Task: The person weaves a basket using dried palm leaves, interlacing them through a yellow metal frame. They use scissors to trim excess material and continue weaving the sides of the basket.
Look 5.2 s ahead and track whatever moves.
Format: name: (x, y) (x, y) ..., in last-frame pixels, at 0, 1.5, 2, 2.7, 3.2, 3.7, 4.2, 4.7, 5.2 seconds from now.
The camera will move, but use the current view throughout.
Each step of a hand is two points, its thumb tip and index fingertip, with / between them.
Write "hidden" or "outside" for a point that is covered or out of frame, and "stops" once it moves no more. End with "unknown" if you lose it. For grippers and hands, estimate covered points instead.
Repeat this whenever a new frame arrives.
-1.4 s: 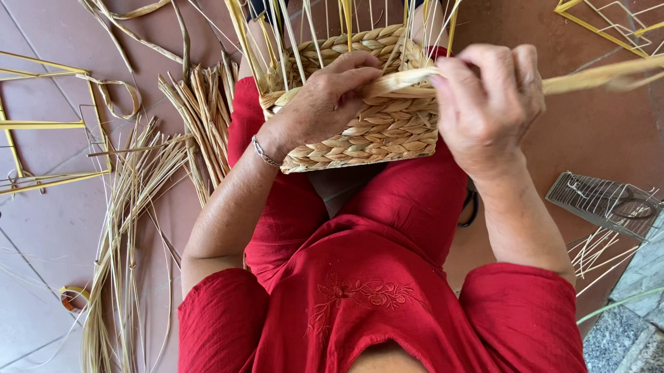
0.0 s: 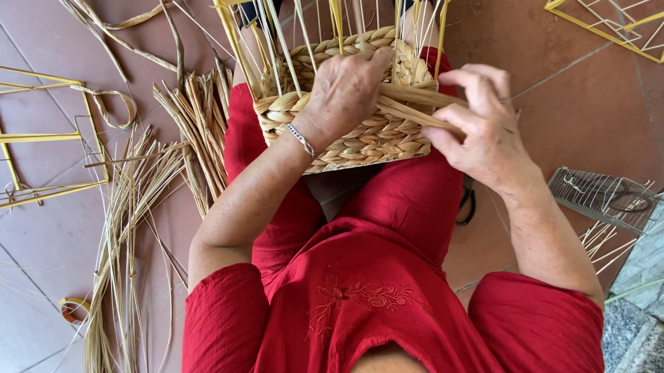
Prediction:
woven basket on yellow metal frame: (348, 106) (346, 104) (344, 102) (342, 101) (337, 103) stops
dried palm leaf strand: (420, 95) (427, 109) (576, 78) (535, 76) (444, 92) (460, 93) (455, 102) (455, 105) (457, 107)
dried palm leaf strand: (420, 117) (428, 93) (444, 97) (440, 102) (432, 104) (508, 58) (420, 18) (473, 38) (511, 99)
left hand: (371, 78)/(379, 57) (382, 61)/(392, 27) (406, 106)/(417, 67) (410, 85)/(405, 80) (402, 66)/(391, 19) (412, 88)/(422, 74) (410, 82)/(412, 73) (410, 77)/(409, 75) (425, 83)/(417, 89)
right hand: (430, 136)/(444, 127) (420, 125)/(448, 95) (467, 58)/(476, 64) (422, 77)/(448, 66) (431, 111)/(451, 87) (509, 74)/(523, 56) (438, 31)/(433, 12) (475, 48)/(464, 55) (521, 90)/(518, 86)

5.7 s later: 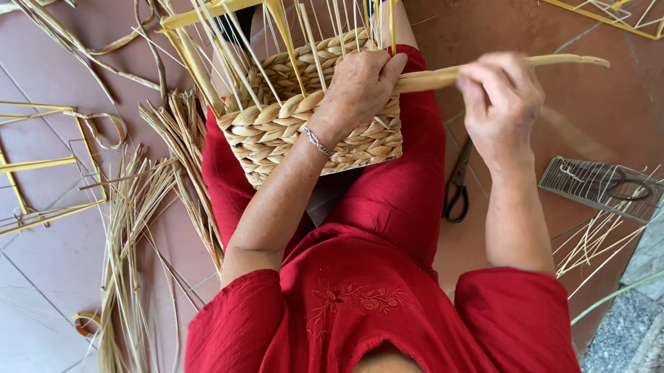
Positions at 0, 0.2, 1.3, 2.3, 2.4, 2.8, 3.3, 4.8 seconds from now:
woven basket on yellow metal frame: (309, 109) (311, 108) (278, 113) (326, 95) (325, 94) (326, 95) (321, 94) (328, 91)
dried palm leaf strand: (498, 88) (516, 85) (375, 67) (362, 81) (359, 82) (400, 36) (371, 76) (327, 102)
dried palm leaf strand: (456, 73) (422, 83) (371, 145) (357, 188) (353, 188) (364, 195) (344, 186) (396, 36)
left hand: (402, 58)/(385, 82) (410, 65)/(385, 80) (258, 86)/(256, 114) (274, 103)/(259, 86) (271, 100)/(263, 86) (298, 116)/(281, 106) (266, 109)/(255, 104) (310, 115)/(292, 102)
right hand: (462, 77)/(465, 74) (424, 43)/(431, 49) (368, 62)/(377, 66) (338, 94)/(341, 81) (337, 89)/(344, 82) (310, 65)/(326, 70) (304, 91)/(319, 84) (289, 62)/(301, 57)

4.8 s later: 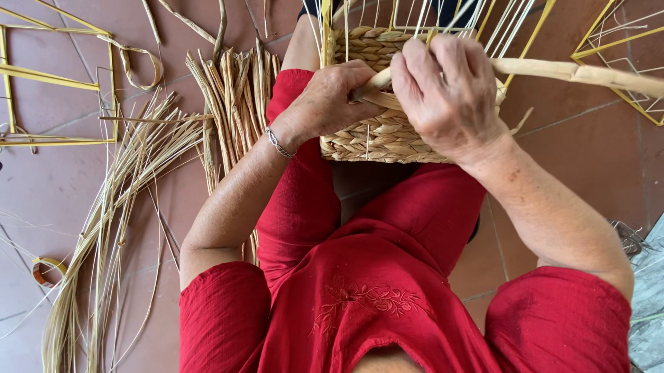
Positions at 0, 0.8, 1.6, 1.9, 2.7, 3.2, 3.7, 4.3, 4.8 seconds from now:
dried palm leaf strand: (399, 106) (491, 145) (549, 114) (506, 95) (517, 91) (505, 105) (501, 111) (502, 111) (503, 128)
dried palm leaf strand: (519, 67) (491, 97) (427, 102) (433, 107) (427, 114) (404, 107) (404, 111) (406, 112) (418, 125)
left hand: (376, 112)/(366, 94) (374, 82)/(365, 74) (376, 88)/(401, 59) (404, 109)/(388, 94) (391, 94)/(394, 82) (376, 82)/(359, 61) (359, 158)/(348, 159) (371, 169)/(343, 167) (398, 66)/(386, 68)
right hand: (401, 56)/(412, 56) (395, 82)/(417, 85) (434, 82)/(449, 81) (439, 75)/(450, 79) (411, 78)/(440, 77) (410, 93)/(435, 96) (406, 93)/(434, 96) (407, 91)/(435, 95) (425, 104)/(443, 107)

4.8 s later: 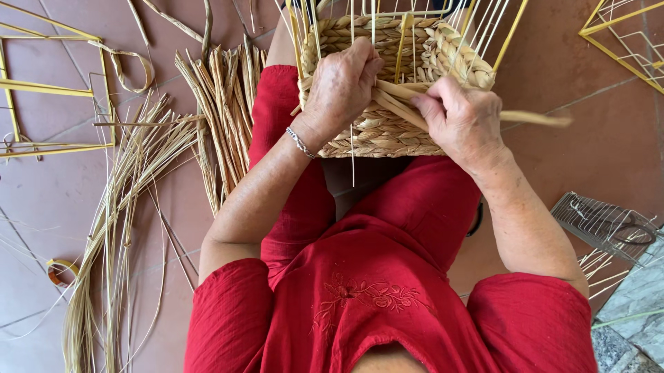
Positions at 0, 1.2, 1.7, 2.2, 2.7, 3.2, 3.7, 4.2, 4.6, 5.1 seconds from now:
dried palm leaf strand: (498, 114) (387, 20) (431, 57) (496, 90) (483, 105) (465, 142) (451, 135) (438, 117) (469, 84) (471, 81)
dried palm leaf strand: (410, 116) (433, 137) (430, 132) (432, 144) (431, 151) (596, 93) (537, 100) (537, 138) (576, 133) (504, 137)
left hand: (384, 57)/(372, 60) (382, 79)/(386, 81) (394, 75)/(395, 74) (395, 67)/(387, 60) (420, 72)/(411, 70) (419, 109)/(403, 93) (405, 85)/(410, 81) (421, 73)/(432, 44) (425, 91)/(447, 68) (437, 80)/(449, 61)
right hand: (416, 94)/(434, 96) (415, 61)/(406, 34) (441, 68)/(439, 52) (478, 86)/(470, 85) (430, 160)/(438, 145) (475, 52)/(476, 61) (442, 73)/(466, 69) (442, 137)/(466, 110) (473, 79)/(493, 76) (489, 70)/(487, 82)

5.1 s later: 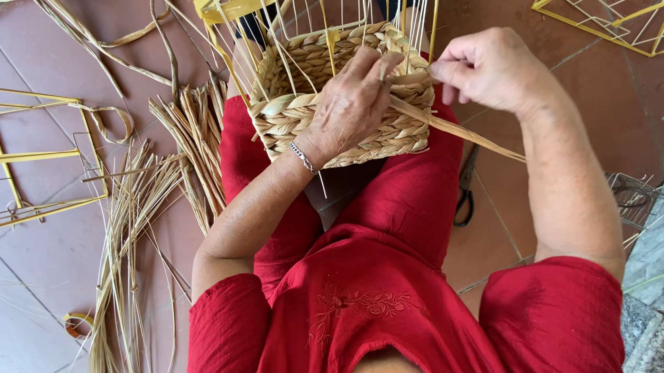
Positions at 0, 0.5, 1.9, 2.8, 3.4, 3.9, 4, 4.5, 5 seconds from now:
woven basket on yellow metal frame: (340, 95) (340, 95) (356, 93) (353, 96) (323, 98) (323, 98) (323, 98) (326, 87) (324, 85)
dried palm leaf strand: (420, 79) (410, 84) (417, 82) (418, 84) (417, 70) (417, 70) (417, 70) (398, 62) hidden
dried palm leaf strand: (456, 130) (415, 110) (422, 121) (422, 121) (422, 121) (422, 121) (422, 121) (402, 100) hidden
long dried palm leaf strand: hidden hidden (181, 143) (181, 141) (300, 170) (403, 162) (442, 154) (510, 98) (496, 99)
left hand: (386, 85)/(391, 65) (386, 72)/(377, 62) (207, 142)/(193, 143) (189, 151)/(184, 149) (295, 178)/(290, 169) (398, 161)/(390, 143) (379, 121)/(374, 106) (357, 76)/(352, 72) (360, 88)/(359, 81)
right hand: (432, 66)/(434, 77) (411, 79)/(437, 80) (433, 85)/(447, 80) (435, 82)/(452, 76) (352, 138)/(339, 120) (553, 102)/(528, 100) outside/(646, 90) (418, 62)/(431, 64) (369, 74)/(391, 64)

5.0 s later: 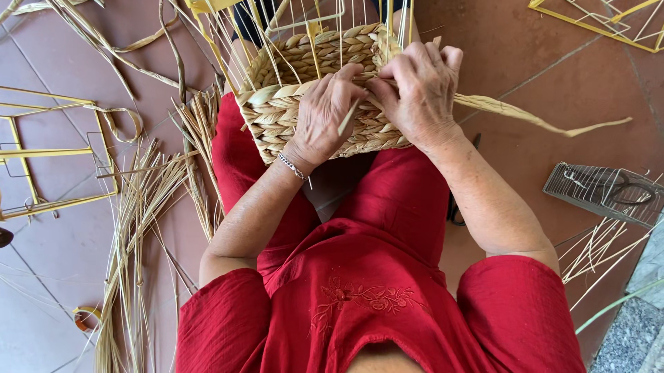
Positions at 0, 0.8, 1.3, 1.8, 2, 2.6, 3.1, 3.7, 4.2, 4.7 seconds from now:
woven basket on yellow metal frame: (324, 93) (319, 95) (321, 95) (325, 93) (321, 96) (321, 105) (324, 100) (331, 99) (334, 94) (342, 93)
long dried palm leaf strand: (493, 106) (521, 143) (480, 139) (473, 145) (474, 143) (496, 3) outside (480, 23) (602, 74) (570, 88)
left hand: (360, 96)/(358, 89) (368, 91)/(384, 66) (383, 72)/(381, 59) (382, 61)/(377, 48) (375, 64)/(381, 27) (387, 66)/(380, 36) (399, 66)/(393, 68) (402, 71)/(404, 69) (379, 70)/(384, 59) (373, 89)/(380, 77)
right hand: (369, 82)/(390, 73) (423, 57)/(438, 59) (424, 64)/(430, 61) (411, 83)/(430, 79) (418, 106)/(443, 100) (430, 48)/(438, 45) (421, 18)/(409, 4) (523, 60)/(504, 67) (645, 66)/(597, 78) (631, 105)/(600, 80)

